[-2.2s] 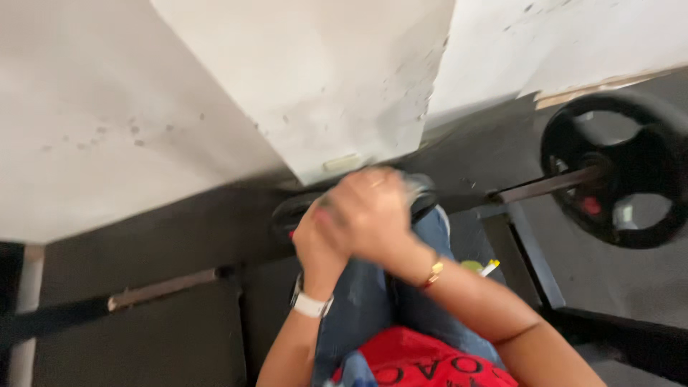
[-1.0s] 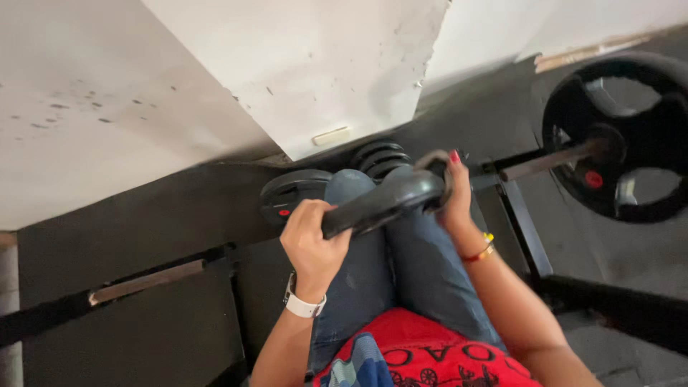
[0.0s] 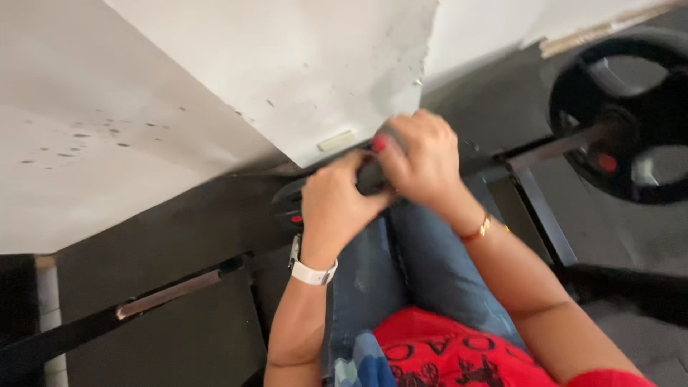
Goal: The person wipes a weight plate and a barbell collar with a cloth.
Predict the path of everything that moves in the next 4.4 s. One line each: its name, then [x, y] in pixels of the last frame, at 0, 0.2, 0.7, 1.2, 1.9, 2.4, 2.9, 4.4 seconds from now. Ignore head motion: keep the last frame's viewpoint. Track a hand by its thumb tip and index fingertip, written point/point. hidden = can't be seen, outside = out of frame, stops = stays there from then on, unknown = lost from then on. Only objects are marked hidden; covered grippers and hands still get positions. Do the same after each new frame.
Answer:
black weight plate: [371, 181] [372, 186] [370, 194] [367, 188] [358, 195] [356, 191] stops
grey cloth with green pad: [396, 138] [422, 142] [404, 125] [438, 149] [398, 133] [401, 158] [383, 167] [418, 147]
left hand: [394, 200]/[371, 178] [392, 191]/[367, 170] [344, 158]/[347, 182] [346, 157]/[342, 174] [346, 180]/[340, 173] [353, 180]/[352, 161] [358, 174]/[355, 156] [356, 146]/[343, 155]
right hand: [379, 149]/[392, 150] [431, 127]/[413, 140] [386, 128]/[393, 136] [450, 131]/[434, 126] [395, 116]/[396, 128] [389, 200]/[399, 164] [382, 196]/[373, 170] [421, 180]/[417, 146]

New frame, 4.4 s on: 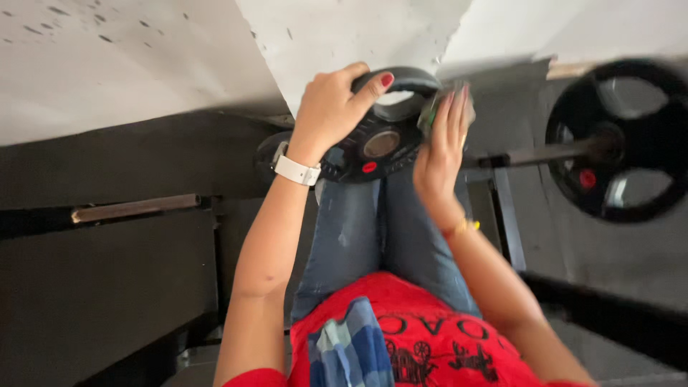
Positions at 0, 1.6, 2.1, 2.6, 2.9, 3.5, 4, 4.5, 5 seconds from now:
black weight plate: [378, 131] [394, 122] [391, 131] [389, 136] [369, 146] [366, 147] [395, 138] [383, 131] [377, 156]
grey cloth with green pad: [443, 110] [425, 87] [423, 93] [421, 97] [418, 99] [409, 110] [444, 132] [417, 103] [436, 120]
left hand: [392, 85]/[370, 98] [412, 135]/[403, 99] [347, 336]/[373, 329] [332, 339]/[352, 324] [355, 356]/[384, 337] [380, 181]/[351, 111] [396, 158]/[374, 137] [390, 136]/[371, 128] [354, 184]/[342, 161]
right hand: [436, 145]/[444, 108] [406, 89]/[432, 114] unknown

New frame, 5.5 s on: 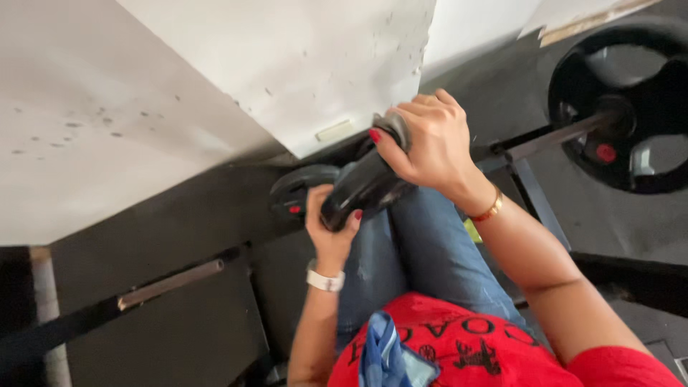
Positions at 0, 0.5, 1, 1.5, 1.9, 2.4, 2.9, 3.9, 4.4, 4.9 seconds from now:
black weight plate: [365, 185] [375, 184] [331, 198] [326, 194] [332, 189] [327, 210] [366, 233] [324, 235] [329, 238] [335, 236]
grey cloth with green pad: [392, 129] [315, 191] [384, 153] [369, 180] [360, 183] [306, 188] [419, 176] [370, 172] [372, 175] [378, 171]
blue checkered towel: [391, 355] [391, 355] [391, 355] [391, 355] [391, 355] [391, 355] [391, 355] [391, 355] outside outside
left hand: [361, 214]/[336, 197] [344, 220]/[312, 198] [323, 231]/[291, 224] [327, 225]/[291, 222] [337, 218]/[301, 213] [343, 243]/[320, 234] [357, 273]/[326, 260] [323, 278]/[252, 247] outside unknown
right hand: [376, 139]/[396, 144] [284, 219]/[305, 202] [394, 135]/[379, 143] [361, 216]/[353, 186] [360, 202]/[345, 182] [314, 244]/[282, 240] [430, 178]/[413, 171] [353, 229]/[349, 186] [351, 218]/[350, 192] [359, 214]/[358, 189]

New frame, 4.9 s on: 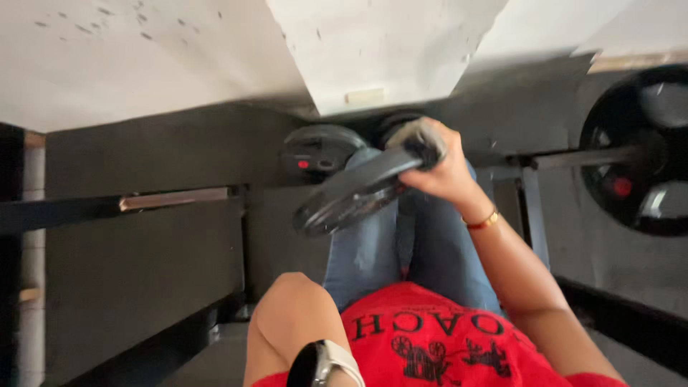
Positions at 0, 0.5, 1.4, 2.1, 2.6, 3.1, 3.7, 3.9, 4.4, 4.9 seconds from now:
black weight plate: [360, 193] [366, 193] [362, 176] [376, 160] [368, 182] [380, 208] [400, 234] [397, 203] [379, 182] [379, 163]
grey cloth with green pad: [419, 141] [427, 142] [415, 137] [386, 210] [389, 164] [434, 172] [463, 177] [468, 134] [436, 132] [335, 194]
blue checkered towel: [471, 352] [469, 357] [431, 332] stops
right hand: [389, 178]/[395, 154] [407, 174]/[401, 156] [370, 206]/[384, 142] [371, 218]/[361, 207] [376, 188]/[374, 159] [412, 213]/[416, 171] [487, 209]/[452, 181] [469, 174]/[444, 127] [436, 143]/[430, 131] [323, 258]/[302, 206]

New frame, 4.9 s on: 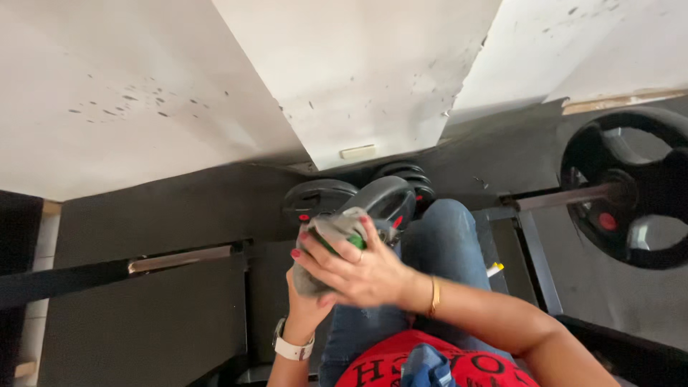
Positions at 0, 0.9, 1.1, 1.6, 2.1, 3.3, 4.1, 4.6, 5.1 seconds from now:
black weight plate: [371, 215] [366, 264] [372, 257] [363, 239] [355, 238] [356, 201] [348, 216] [351, 215] [361, 227]
grey cloth with green pad: [331, 245] [396, 203] [403, 202] [388, 172] [378, 182] [389, 199] [351, 186] [367, 166] [399, 203]
left hand: [339, 279]/[329, 252] [354, 295]/[352, 257] [344, 302]/[335, 267] [351, 295]/[325, 269] [357, 265]/[356, 230] [354, 226]/[343, 218] [348, 242]/[344, 221] [339, 248]/[334, 231] [341, 275]/[336, 252]
right hand: [322, 307]/[300, 258] [391, 232]/[388, 232] [420, 192]/[409, 204] [394, 164]/[387, 189] [368, 208]/[364, 208] [365, 246]/[366, 221] [330, 242]/[315, 218] [361, 156]/[359, 158] [397, 178]/[392, 185]

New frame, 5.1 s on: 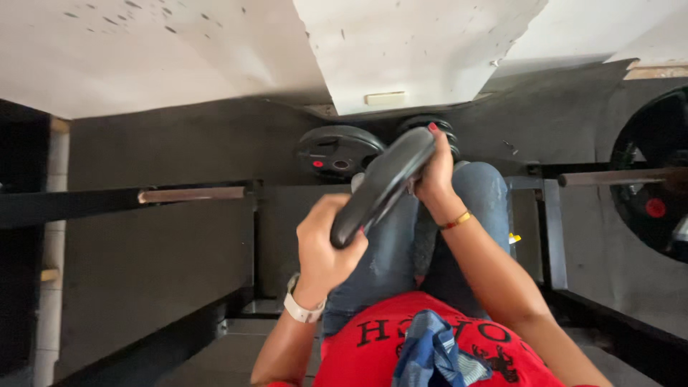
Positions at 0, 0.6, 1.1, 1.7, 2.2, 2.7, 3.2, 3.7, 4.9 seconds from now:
black weight plate: [385, 185] [384, 202] [384, 199] [380, 193] [380, 174] [377, 172] [380, 169] [367, 177] [360, 173]
grey cloth with green pad: [426, 161] [442, 117] [426, 126] [429, 128] [419, 135] [408, 163] [411, 205] [381, 116] [380, 196]
left hand: [363, 237]/[360, 212] [376, 244]/[361, 231] [374, 250]/[332, 197] [380, 225]/[363, 199] [376, 202]/[352, 182] [387, 203]/[358, 168] [380, 193]/[360, 165] [364, 193]/[342, 165] [353, 177]/[331, 153]
right hand: [429, 133]/[420, 141] [420, 136]/[419, 156] [401, 145]/[409, 159] [383, 142]/[391, 154] [428, 143]/[418, 132] [378, 207]/[380, 167] [418, 170]/[406, 169] [361, 112]/[380, 127] [392, 219]/[383, 206]

